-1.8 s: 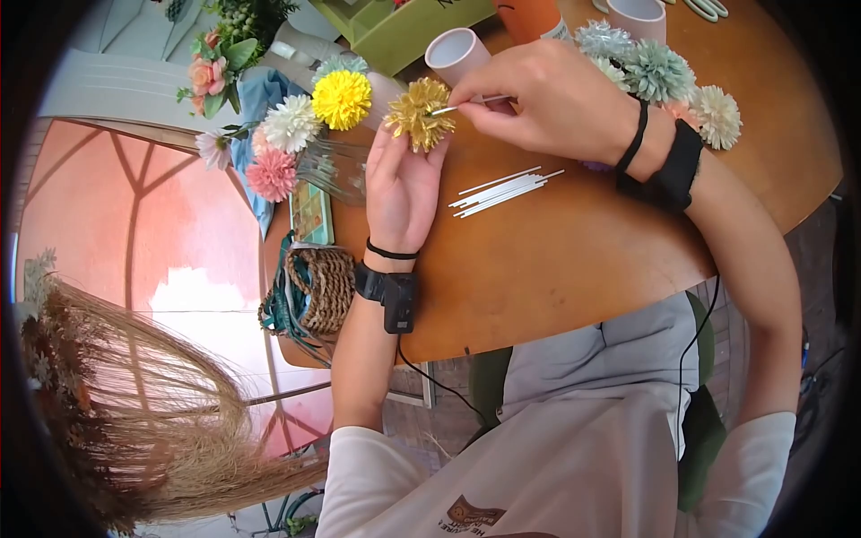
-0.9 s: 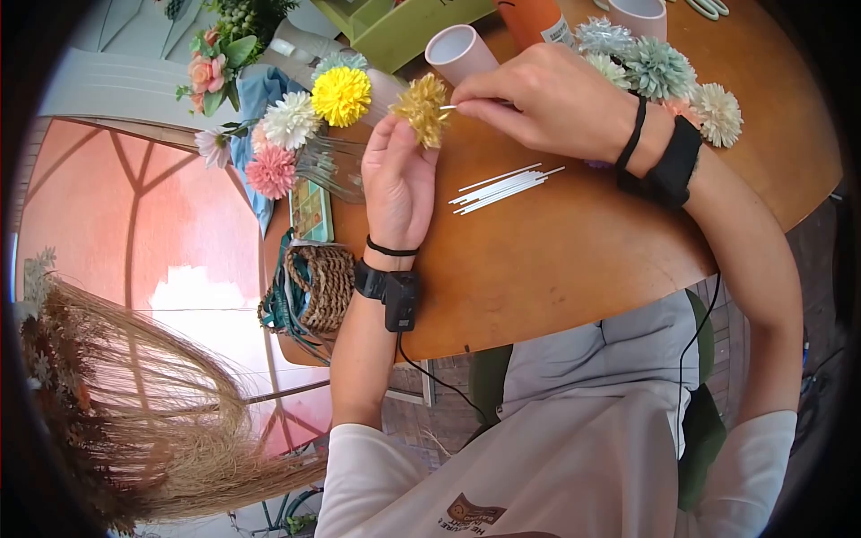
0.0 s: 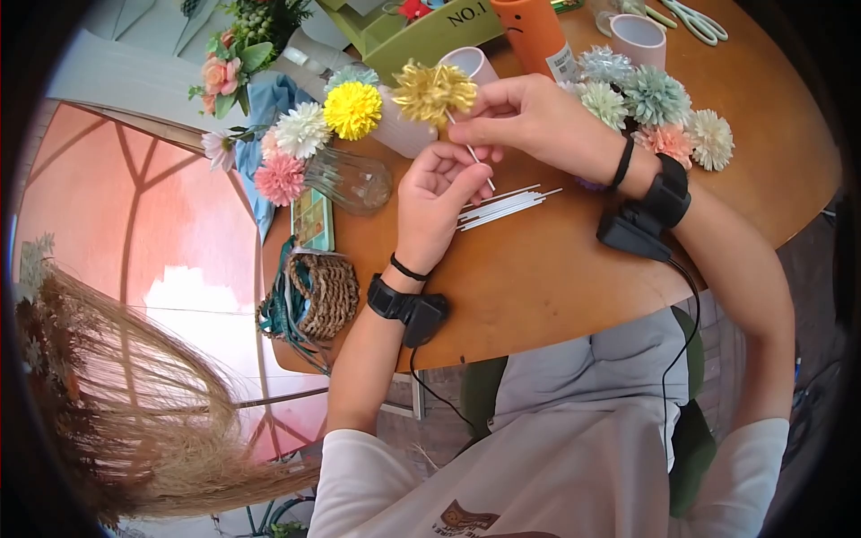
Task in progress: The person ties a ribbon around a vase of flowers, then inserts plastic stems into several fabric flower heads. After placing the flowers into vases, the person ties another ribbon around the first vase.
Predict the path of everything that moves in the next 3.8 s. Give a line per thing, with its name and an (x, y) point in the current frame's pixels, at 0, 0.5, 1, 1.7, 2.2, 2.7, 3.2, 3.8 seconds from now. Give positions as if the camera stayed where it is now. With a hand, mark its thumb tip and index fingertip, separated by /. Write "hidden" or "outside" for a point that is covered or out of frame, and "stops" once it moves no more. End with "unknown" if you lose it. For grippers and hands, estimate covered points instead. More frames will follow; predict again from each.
gold fabric flower head: (433, 91) (445, 81) (469, 85) (465, 84) (461, 98) (442, 77) (336, 26) (333, 68)
white plastic stem: (472, 153) (464, 145) (468, 133) (453, 143) (449, 155) (400, 105) (354, 64) hidden
left hand: (478, 167)/(479, 159) (461, 155)/(473, 148) (460, 155)/(464, 146) (398, 149)/(368, 133) (401, 147)/(359, 129) (407, 148)/(358, 136) stops
right hand: (462, 132)/(461, 138) (461, 111)/(454, 69) (461, 101)/(452, 83) (459, 97)/(454, 73) (459, 107)/(450, 79) (443, 83)/(435, 51) (333, 17)/(340, 10) (327, 62)/(338, 49)

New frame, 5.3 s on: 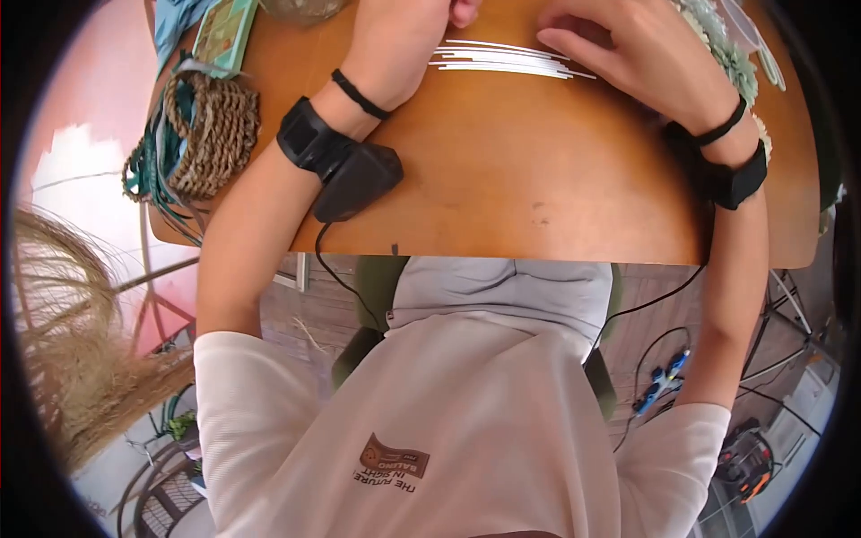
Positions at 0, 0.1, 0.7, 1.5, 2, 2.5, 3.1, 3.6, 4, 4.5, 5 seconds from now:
pale pink fabric flower head: (621, 2) (621, 2) (621, 2) (621, 2) (621, 2) (621, 2) (621, 2) (621, 2) (621, 2) (621, 2) (584, 26)
white plastic stem: hidden hidden hidden (517, 45) (530, 50) outside outside outside outside outside outside
left hand: outside outside outside outside outside outside outside outside outside/(514, 15) outside/(509, 3) outside
right hand: (564, 36)/(570, 29) (569, 45)/(571, 35) (578, 50)/(581, 43) (583, 59)/(582, 51) (583, 71)/(586, 62) (582, 3)/outside outside outside outside outside outside

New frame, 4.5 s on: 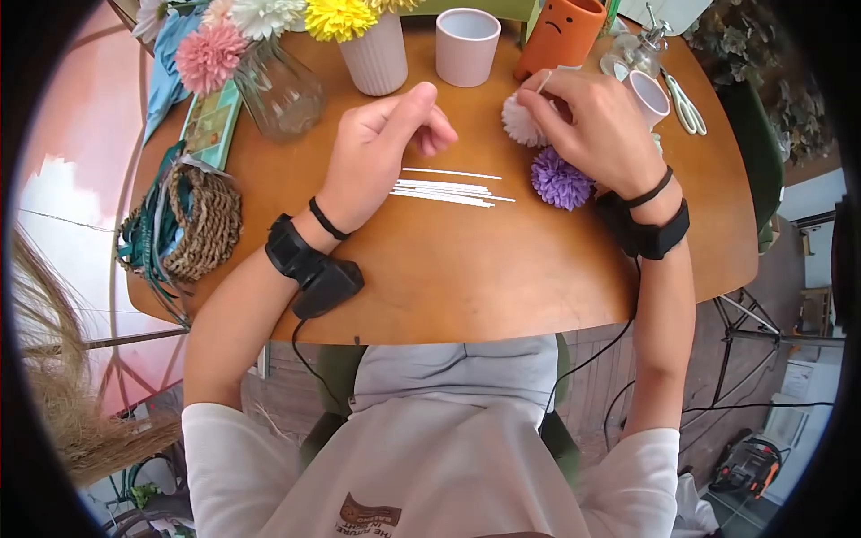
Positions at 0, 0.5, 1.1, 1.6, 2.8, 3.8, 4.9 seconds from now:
pale pink fabric flower head: (525, 118) (509, 139) (470, 147) (449, 111) (456, 109) (450, 101) (460, 87)
white plastic stem: (542, 83) (529, 93) (509, 114) (534, 83) (554, 80) (523, 95) (513, 83)
left hand: (423, 95)/(443, 137) (458, 130)/(459, 97) (470, 173)/(479, 107) (459, 138)/(450, 77) (419, 91)/(439, 81) (412, 88)/(444, 79) (437, 100)/(441, 77)
right hand: (537, 95)/(538, 95) (522, 107)/(539, 112) (502, 129)/(511, 129) (518, 90)/(510, 81) (532, 83)/(510, 90) (543, 82)/(519, 94) (531, 74)/(510, 83)

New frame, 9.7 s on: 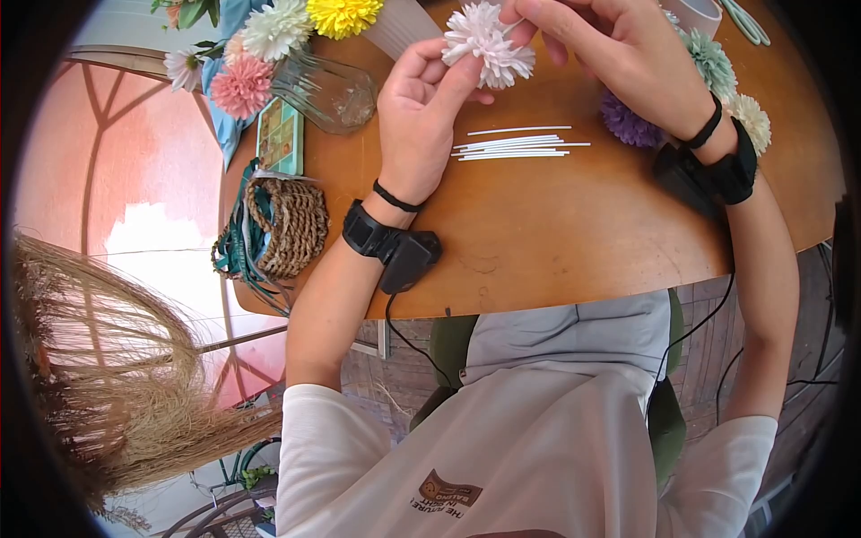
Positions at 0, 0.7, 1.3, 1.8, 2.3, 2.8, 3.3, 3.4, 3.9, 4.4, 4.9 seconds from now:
pale pink fabric flower head: (488, 44) (486, 55) (440, 19) hidden hidden hidden outside outside outside outside outside
white plastic stem: (521, 22) (542, 9) (498, 7) hidden hidden hidden (503, 34) (494, 0) outside outside (488, 5)
left hand: (470, 62)/(468, 42) (465, 64)/(466, 47) (449, 56)/(490, 49) unknown
right hand: (536, 8)/(519, 23) (531, 13)/(520, 19) (522, 5)/(489, 8) unknown

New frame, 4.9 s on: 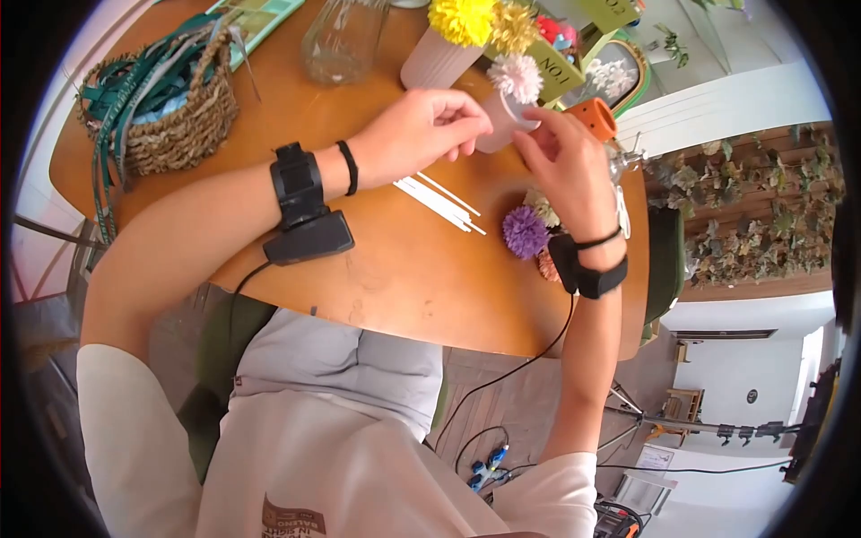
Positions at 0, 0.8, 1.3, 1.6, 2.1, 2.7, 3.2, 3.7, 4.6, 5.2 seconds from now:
purple fabric flower head: (526, 231) (526, 231) (526, 231) (526, 231) (526, 231) (526, 231) (529, 240) (464, 121) (479, 149) (486, 146)
white plastic stem: (449, 194) (451, 197) (492, 141) (505, 135) (499, 149) (603, 166) (622, 158) (596, 163) (558, 166) (554, 163)
left hand: (484, 128)/(486, 138) (476, 123)/(481, 127) (477, 91)/(485, 126) (483, 110)/(488, 120) (483, 118)/(489, 122) (492, 201)/(510, 191) (527, 249)/(551, 246) (484, 115)/(492, 113) (478, 126)/(482, 127) (480, 122)/(483, 124)
right hand: (525, 138)/(532, 121) (497, 214)/(502, 218) (535, 186)/(535, 188) (540, 180)/(545, 180) (536, 184)/(536, 184) (631, 174)/(615, 171) (640, 179)/(619, 160) (614, 177)/(596, 170) (571, 169)/(555, 159) (565, 164)/(548, 155)

